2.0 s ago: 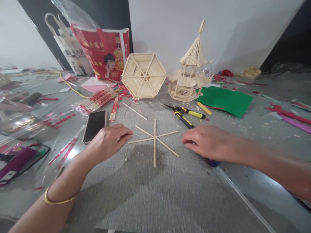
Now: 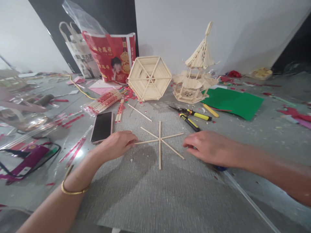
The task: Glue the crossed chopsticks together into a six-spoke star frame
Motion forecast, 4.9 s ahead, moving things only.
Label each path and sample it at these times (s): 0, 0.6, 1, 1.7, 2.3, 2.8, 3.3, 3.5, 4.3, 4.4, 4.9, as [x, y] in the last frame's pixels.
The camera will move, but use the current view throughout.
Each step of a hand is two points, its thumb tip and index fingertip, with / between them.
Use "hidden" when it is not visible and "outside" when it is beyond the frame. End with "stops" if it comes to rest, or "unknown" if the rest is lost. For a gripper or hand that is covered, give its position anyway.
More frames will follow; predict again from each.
left hand: [134, 142]/[137, 144] [132, 136]/[134, 137] [131, 136]/[133, 135] [128, 134]/[131, 133] stops
right hand: [188, 147]/[186, 151] [181, 148]/[180, 152] [179, 148]/[177, 151] [179, 150]/[181, 152] [175, 151]/[178, 152] [175, 151]/[178, 151] [176, 151]/[178, 151] [176, 150]/[178, 151] [179, 153]/[183, 154] stops

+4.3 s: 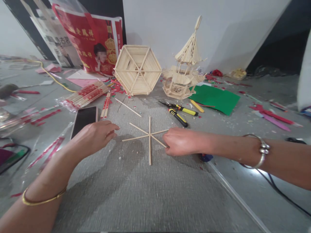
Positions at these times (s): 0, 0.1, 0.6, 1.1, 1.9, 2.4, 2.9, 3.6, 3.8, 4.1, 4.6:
right hand: [168, 149]/[172, 149] [168, 149]/[172, 149] [168, 148]/[171, 148] [169, 147]/[171, 148] [169, 148]/[171, 148] [178, 145]/[181, 149] [174, 151]/[178, 154] [175, 150]/[177, 153] [175, 150]/[177, 154] [175, 150]/[178, 154] [218, 124]/[215, 127]

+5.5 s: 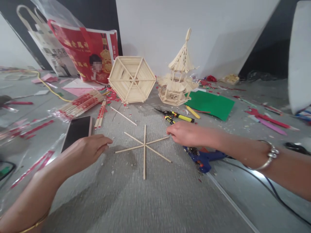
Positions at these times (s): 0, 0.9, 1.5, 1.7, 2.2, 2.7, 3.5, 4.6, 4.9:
left hand: [107, 145]/[112, 143] [107, 147]/[113, 148] [108, 148]/[113, 148] [108, 148]/[113, 148] [109, 149]/[113, 149] stops
right hand: [174, 135]/[173, 139] [172, 136]/[170, 139] [171, 136]/[168, 138] [170, 135]/[168, 138] [171, 135]/[167, 137] [171, 135]/[165, 137] [174, 133]/[166, 134] [173, 134]/[165, 135] [174, 131]/[166, 130]

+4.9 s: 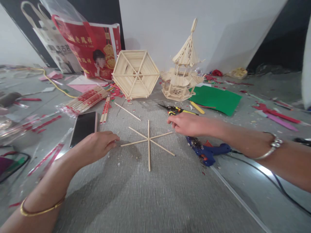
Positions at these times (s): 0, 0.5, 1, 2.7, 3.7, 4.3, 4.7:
blue hot glue gun: [205, 153] [205, 153] [202, 152] [247, 110] [200, 130] [212, 132] [223, 133]
left hand: [116, 142]/[118, 144] [111, 141]/[116, 143] [110, 139]/[116, 138] [110, 137]/[114, 137] [106, 138]/[112, 140] [112, 137]/[112, 137] [112, 136]/[111, 135]
right hand: [177, 126]/[169, 125] [218, 143]/[208, 134] [215, 152]/[198, 143] [237, 121]/[223, 121] [201, 141]/[193, 140] unknown

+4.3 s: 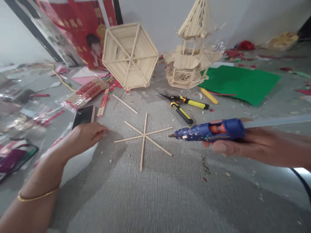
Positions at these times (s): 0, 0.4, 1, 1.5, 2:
blue hot glue gun: [217, 134] [233, 137] [213, 133] [160, 129] [151, 132]
left hand: [105, 133]/[107, 132] [105, 132]/[105, 130] [105, 133]/[106, 132] [107, 138]/[109, 137] [107, 140]/[109, 139]

